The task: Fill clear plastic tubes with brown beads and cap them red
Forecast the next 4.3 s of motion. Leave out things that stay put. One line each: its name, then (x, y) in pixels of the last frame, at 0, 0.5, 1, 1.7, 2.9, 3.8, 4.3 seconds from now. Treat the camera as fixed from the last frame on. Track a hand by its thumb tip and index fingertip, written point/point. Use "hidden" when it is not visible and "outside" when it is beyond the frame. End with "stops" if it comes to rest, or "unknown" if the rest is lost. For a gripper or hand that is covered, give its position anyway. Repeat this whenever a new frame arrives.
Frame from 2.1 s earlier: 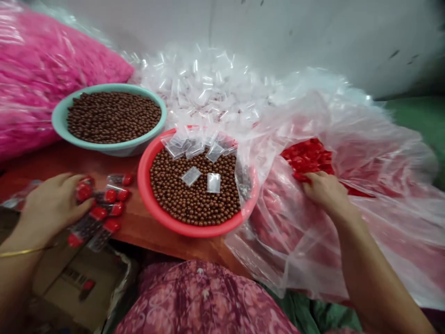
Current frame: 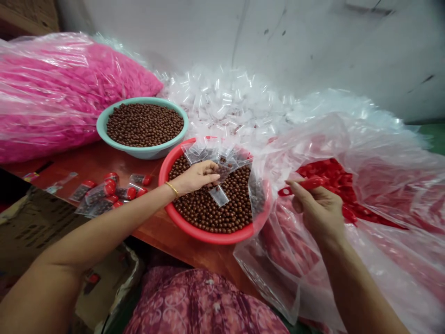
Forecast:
clear plastic tube: (221, 171) (221, 179) (220, 182) (223, 178) (223, 186) (225, 209) hidden
red cap: (306, 186) (230, 169) (236, 173) (242, 173) (228, 180) (231, 207) hidden
left hand: (220, 177)/(221, 174) (226, 191)/(224, 184) (217, 195)/(220, 189) (231, 192)/(226, 184) (224, 196)/(223, 192) (224, 216)/(221, 212) unknown
right hand: (289, 183)/(287, 185) (231, 174)/(231, 170) (227, 186)/(224, 174) (235, 175)/(236, 175) (232, 192)/(222, 170) (232, 176)/(215, 160) (307, 174)/(306, 174)

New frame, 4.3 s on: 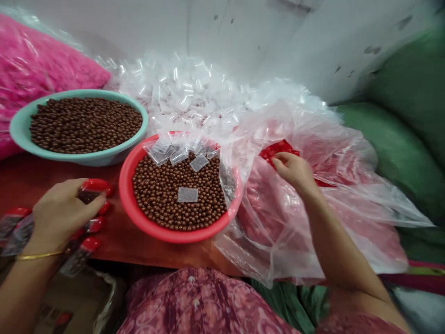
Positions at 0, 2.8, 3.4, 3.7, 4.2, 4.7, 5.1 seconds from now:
clear plastic tube: (188, 195) (188, 195) (178, 177) (170, 186) (190, 177) (186, 172) (181, 173)
red cap: hidden hidden (268, 167) (269, 168) (267, 166) (263, 163) (199, 159)
right hand: (267, 158)/(267, 158) (271, 171)/(270, 165) (267, 172)/(270, 166) (267, 172)/(269, 168) unknown

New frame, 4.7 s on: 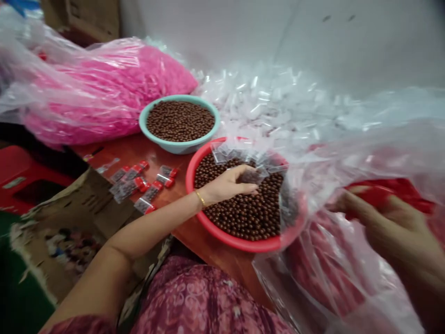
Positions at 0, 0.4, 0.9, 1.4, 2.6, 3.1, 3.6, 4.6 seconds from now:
clear plastic tube: (250, 176) (247, 176) (245, 181) (246, 184) (250, 199) (236, 186) (202, 170) hidden
red cap: (362, 197) (273, 167) (267, 175) (253, 178) (257, 199) (239, 183) (205, 164) hidden
left hand: (261, 188)/(261, 178) (258, 189)/(255, 177) (253, 195)/(251, 187) (250, 194)/(251, 189) (250, 208)/(248, 205) (239, 189)/(231, 188) (222, 177)/(212, 173) (249, 218)/(245, 214)
right hand: (339, 190)/(342, 199) (275, 164)/(269, 170) (252, 183)/(265, 185) (257, 182)/(243, 172) (267, 157)/(244, 150) (334, 158)/(288, 156) unknown

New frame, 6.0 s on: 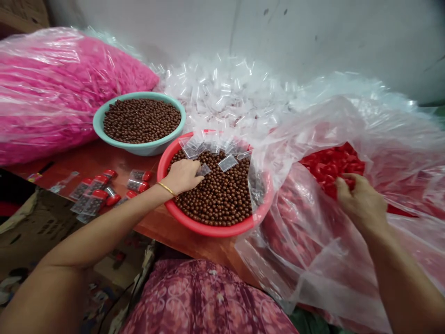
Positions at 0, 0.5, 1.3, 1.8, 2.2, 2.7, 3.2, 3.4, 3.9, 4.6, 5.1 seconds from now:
clear plastic tube: (204, 170) (208, 170) (217, 171) (219, 177) (218, 177) (218, 179) (215, 187) (218, 193) (216, 192) (111, 191) (111, 191)
red cap: (346, 184) (334, 193) (249, 170) (236, 167) (231, 170) (231, 173) (226, 184) (230, 189) (224, 191) (124, 190) (124, 190)
clear plastic tube: (227, 162) (227, 162) (227, 162) (227, 162) (227, 162) (227, 162) (227, 162) (227, 162) (227, 162) (227, 162) (202, 180)
left hand: (203, 175)/(196, 172) (210, 182)/(208, 184) (223, 180)/(224, 174) (222, 190)/(221, 184) (223, 188)/(223, 181) (222, 190)/(220, 187) (218, 197)/(212, 194) (219, 202)/(215, 200) (217, 195)/(214, 193) (176, 171)/(180, 169) (200, 181)/(197, 179)
right hand: (337, 180)/(341, 177) (328, 177)/(325, 173) (241, 162)/(232, 163) (230, 173)/(231, 164) (232, 181)/(218, 160) (233, 187)/(228, 169) (236, 159)/(222, 158) (232, 148)/(211, 151) (225, 157)/(203, 142) (321, 190)/(317, 197) (336, 194)/(332, 191)

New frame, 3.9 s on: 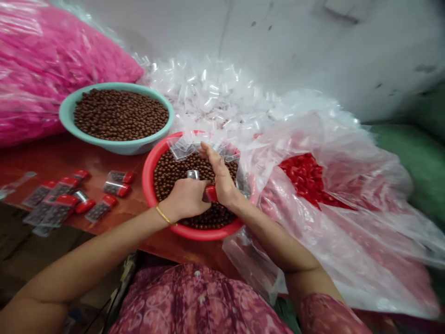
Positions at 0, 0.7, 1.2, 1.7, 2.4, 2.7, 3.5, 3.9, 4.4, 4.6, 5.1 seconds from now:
clear plastic tube: (207, 195) (84, 196) stops
red cap: (212, 193) (102, 194) stops
clear plastic tube: (193, 174) (193, 174) (194, 181) (214, 169) (208, 177) (207, 174) (206, 175) (203, 173) (202, 177) (203, 179) (200, 181)
red cap: hidden hidden hidden (322, 181) (217, 169) (217, 165) (213, 168) (212, 166) (209, 170) (210, 172) (207, 177)
left hand: (208, 198)/(205, 196) (166, 173)/(169, 171) (190, 183)/(186, 181) (211, 177)/(214, 171) (213, 186)/(214, 179) (216, 185)/(213, 179) (216, 183)/(208, 180) (215, 181)/(211, 176) (207, 186)/(203, 185) (209, 187)/(204, 186) (209, 189)/(202, 188)
right hand: (221, 161)/(196, 144) (295, 190)/(292, 197) (307, 194)/(303, 191) (324, 186)/(318, 184) (221, 175)/(212, 167) (226, 173)/(218, 159) (224, 178)/(213, 164) (218, 175)/(211, 165) (211, 177)/(204, 167) (212, 179)/(205, 167) (210, 185)/(201, 170)

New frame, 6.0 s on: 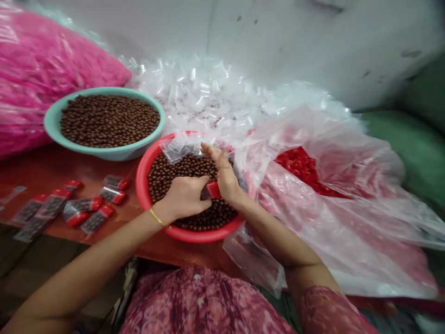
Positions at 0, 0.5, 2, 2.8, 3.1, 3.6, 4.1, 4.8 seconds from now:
clear plastic tube: (206, 192) (117, 182) (112, 180) stops
red cap: (213, 190) (131, 183) (125, 179) stops
clear plastic tube: hidden hidden (202, 176) (194, 189) (196, 193) (186, 184) (186, 189) (189, 192)
red cap: hidden hidden hidden (200, 181) (209, 167) (196, 177) (191, 180) (193, 185)
left hand: (209, 197)/(206, 192) (116, 186)/(108, 174) (209, 186)/(210, 179) (199, 197)/(199, 194) (200, 203)/(201, 198) (197, 193)/(195, 187) (201, 198)/(198, 190) (195, 201)/(193, 197)
right hand: (224, 153)/(199, 145) (285, 174)/(291, 167) unknown

